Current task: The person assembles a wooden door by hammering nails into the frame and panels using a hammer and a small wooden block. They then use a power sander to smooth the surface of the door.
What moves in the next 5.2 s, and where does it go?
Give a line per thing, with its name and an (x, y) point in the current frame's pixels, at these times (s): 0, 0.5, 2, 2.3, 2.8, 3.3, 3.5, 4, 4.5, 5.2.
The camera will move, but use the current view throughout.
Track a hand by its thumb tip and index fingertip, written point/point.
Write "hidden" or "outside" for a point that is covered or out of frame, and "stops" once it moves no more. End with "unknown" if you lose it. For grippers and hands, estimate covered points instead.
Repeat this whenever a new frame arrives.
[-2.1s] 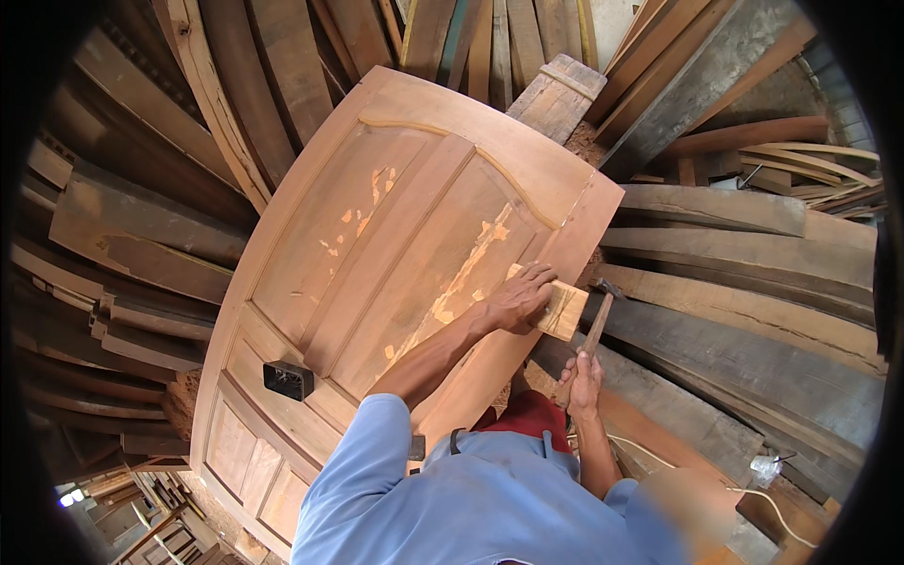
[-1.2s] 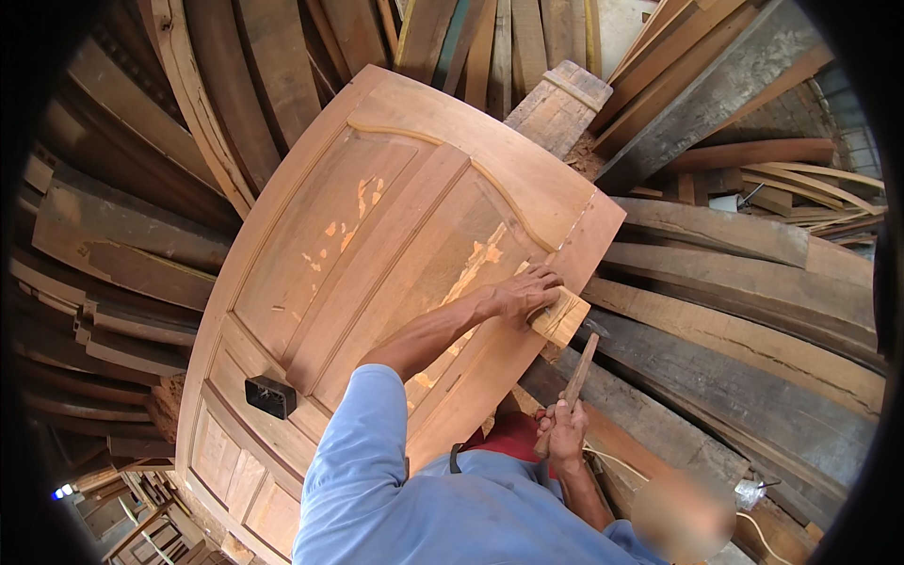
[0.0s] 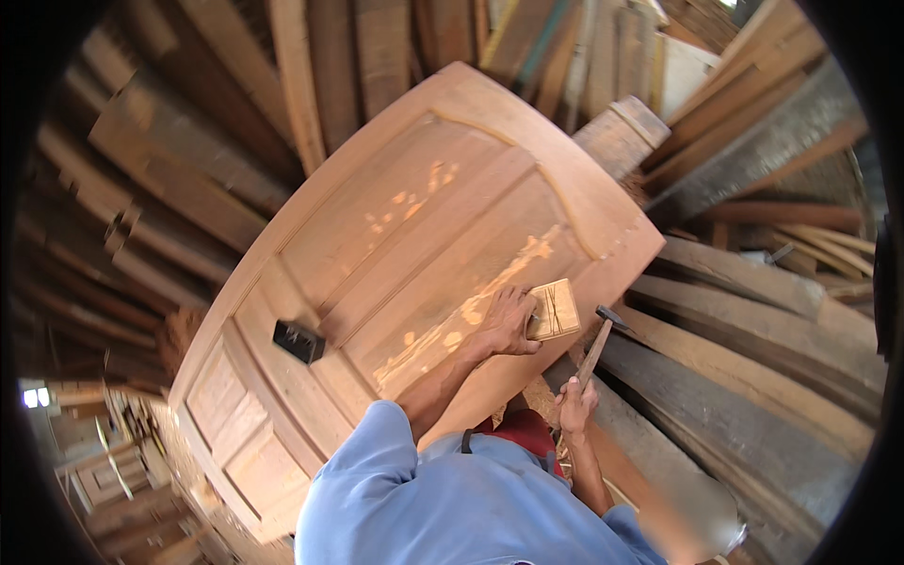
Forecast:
small wooden-handled hammer: (593, 352) (542, 326) (526, 339) stops
small pale wooden block: (548, 311) (443, 345) stops
thin metal nail punch: hidden hidden hidden hidden hidden hidden hidden (439, 407) (645, 481) hidden
left hand: (535, 343)/(532, 309) (391, 361)/(371, 366) (286, 455)/(285, 465) (287, 455)/(289, 463) (281, 413)/(297, 408) (291, 329)/(300, 326) (299, 332)/(299, 330) (417, 382)/(416, 378) (443, 344)/(407, 312) (439, 348)/(402, 312)
right hand: (574, 379)/(570, 381) (530, 359)/(544, 344) (396, 373)/(399, 361) (385, 383)/(389, 371) (407, 375)/(412, 359) (435, 387)/(443, 373) (441, 387)/(452, 371) (444, 421)/(447, 419) (639, 489)/(644, 484) (699, 536)/(699, 536)

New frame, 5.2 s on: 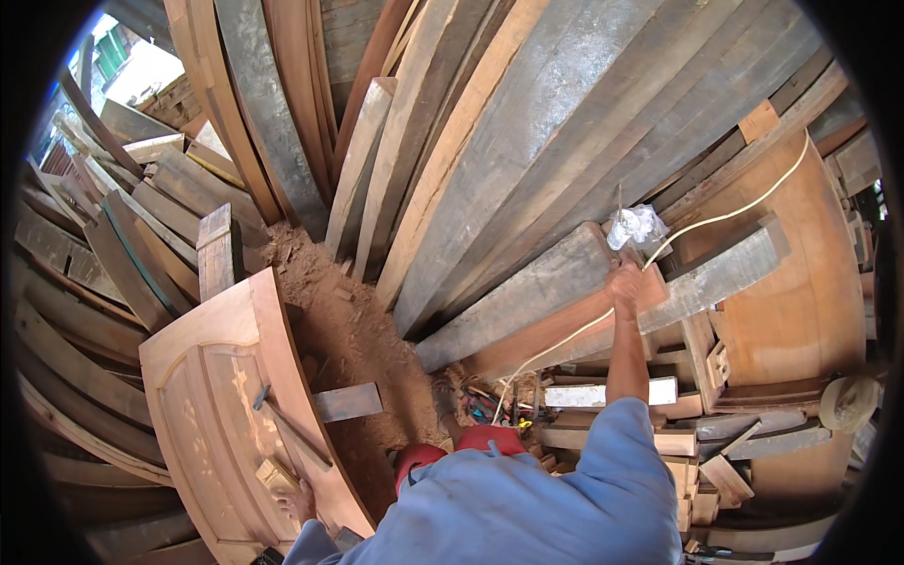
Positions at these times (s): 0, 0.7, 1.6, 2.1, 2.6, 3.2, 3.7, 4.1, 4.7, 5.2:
small pale wooden block: (277, 480) (277, 480) (277, 480) (296, 482) (325, 477) (312, 513) stops
black plastic box of nails: (268, 558) (268, 558) (268, 558) (268, 558) (270, 554) (306, 541) (318, 529) (308, 510) (320, 502) (299, 479)
left hand: (305, 482)/(271, 494) (309, 484)/(269, 488) (302, 487)/(262, 499) (331, 502)/(290, 509) (272, 554)/(280, 560) (312, 550)/(300, 543) outside outside outside outside
right hand: (615, 261)/(616, 260) (513, 285)/(532, 255) (384, 421)/(376, 408) (310, 492)/(309, 484) (327, 477)/(333, 469) (310, 537)/(307, 516) (328, 525)/(323, 522) (320, 507)/(315, 504) (331, 499)/(325, 495) (309, 478)/(314, 478)

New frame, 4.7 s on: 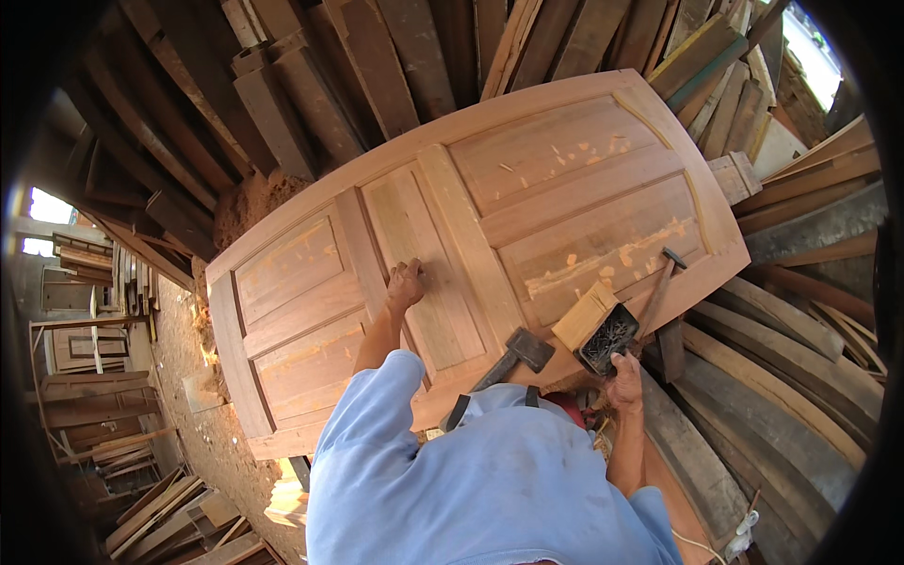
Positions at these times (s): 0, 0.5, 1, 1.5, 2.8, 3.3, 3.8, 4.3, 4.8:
black plastic box of nails: (609, 339) (600, 297) (596, 297) (604, 295) (621, 304) (604, 302) (612, 333) (643, 419) (627, 453)
left hand: (412, 281)/(417, 265) (436, 310)/(430, 288) (436, 300)/(423, 279) (433, 294)/(429, 282) (428, 278)/(427, 262) (485, 367)/(471, 352) (494, 381)/(480, 351) (654, 416)/(653, 381) (640, 454)/(648, 451)
right hand: (615, 353)/(607, 339) (602, 309)/(596, 312) (648, 291)/(645, 286) (575, 298)/(574, 289) (650, 313)/(665, 315) (623, 305)/(633, 311) (625, 341)/(626, 347) (651, 431)/(651, 429) (607, 459)/(612, 449)

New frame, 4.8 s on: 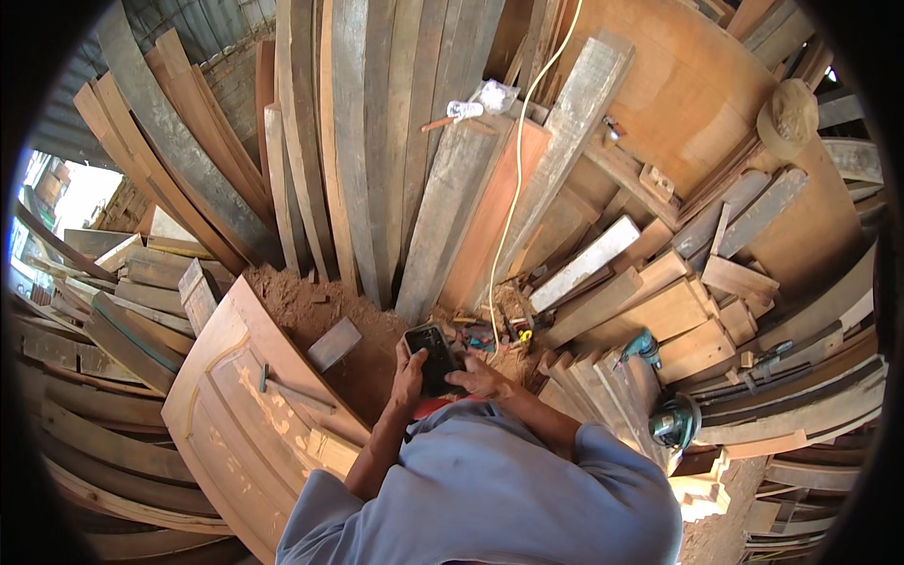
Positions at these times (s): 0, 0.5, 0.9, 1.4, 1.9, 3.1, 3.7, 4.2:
black plastic box of nails: (431, 359) (423, 399) (432, 370) (559, 284) (654, 185) (661, 173) stops
left hand: (423, 349)/(421, 335) (404, 394)/(410, 385) (417, 372)/(418, 365) (446, 369)/(441, 367) (442, 384)/(443, 391) (432, 409)/(429, 419) (427, 504)/(417, 517) (442, 491)/(429, 506)
right hand: (446, 378)/(440, 368) (440, 398)/(441, 386) (453, 375)/(458, 359) (574, 301)/(577, 298) (664, 200)/(663, 199) (525, 306)/(524, 308) (419, 372)/(419, 371) (360, 462)/(364, 431)

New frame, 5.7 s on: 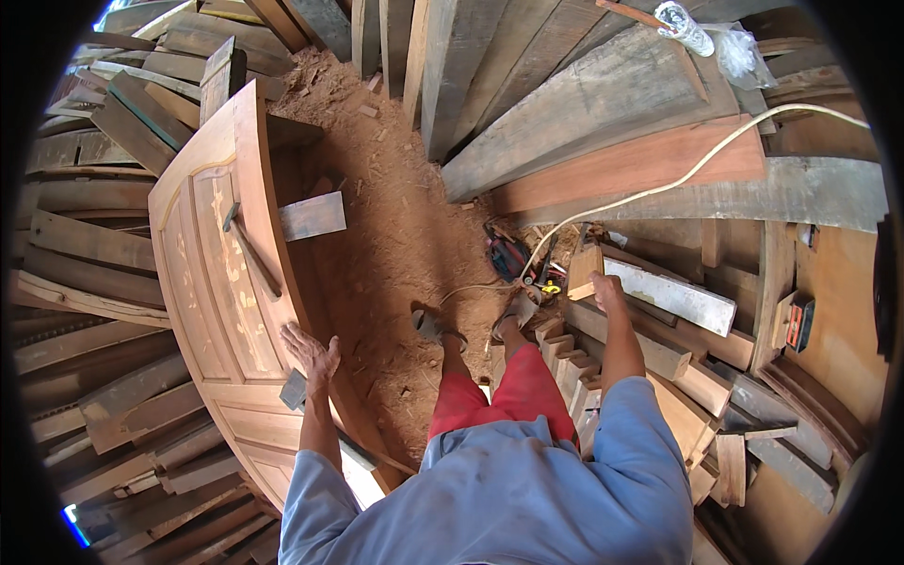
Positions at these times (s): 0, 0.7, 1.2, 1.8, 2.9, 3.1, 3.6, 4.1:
small pale wooden block: (585, 273) (572, 257) (564, 248) stops
cream extension cord with socket: (657, 191) (657, 191) (600, 208) (600, 189) (314, 354) (256, 384) (296, 454) (323, 442)
left hand: (335, 339)/(287, 324) (335, 348)/(287, 334) (339, 339)/(289, 326) (343, 336)/(292, 322) (351, 334)/(299, 320) (352, 323)/(309, 316) (399, 365)/(407, 364) (348, 408)/(319, 415)
right hand: (591, 274)/(594, 287) (607, 230)/(608, 234) (603, 188)/(606, 208) (615, 172)/(620, 177) (438, 293)/(430, 306) (424, 243)/(397, 270) (429, 325)/(421, 285) (396, 293)/(398, 309)

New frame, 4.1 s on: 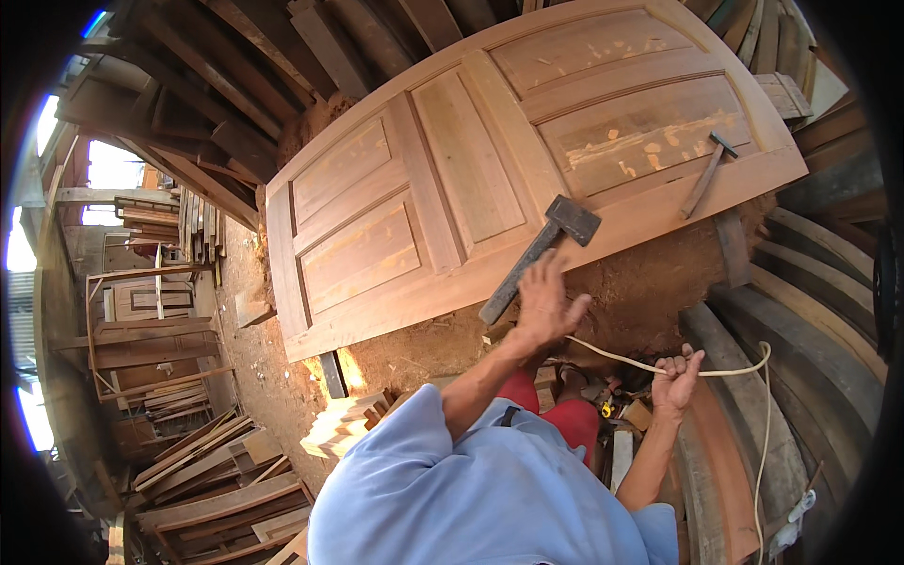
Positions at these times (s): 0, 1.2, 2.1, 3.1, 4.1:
large dark mallet: (534, 254) (604, 383) (625, 440) hidden hidden
cream extension cord with socket: (675, 371) (634, 403) (652, 401) (591, 381) (589, 409)
left hand: (584, 301)/(563, 260) (548, 410)/(564, 389) (563, 359)/(559, 361) (535, 367)/(535, 363) (554, 403)/(557, 399)
right hand: (699, 351)/(683, 349) (637, 397)/(621, 371) (635, 427)/(633, 427) (629, 377)/(621, 368) (626, 394)/(636, 397)

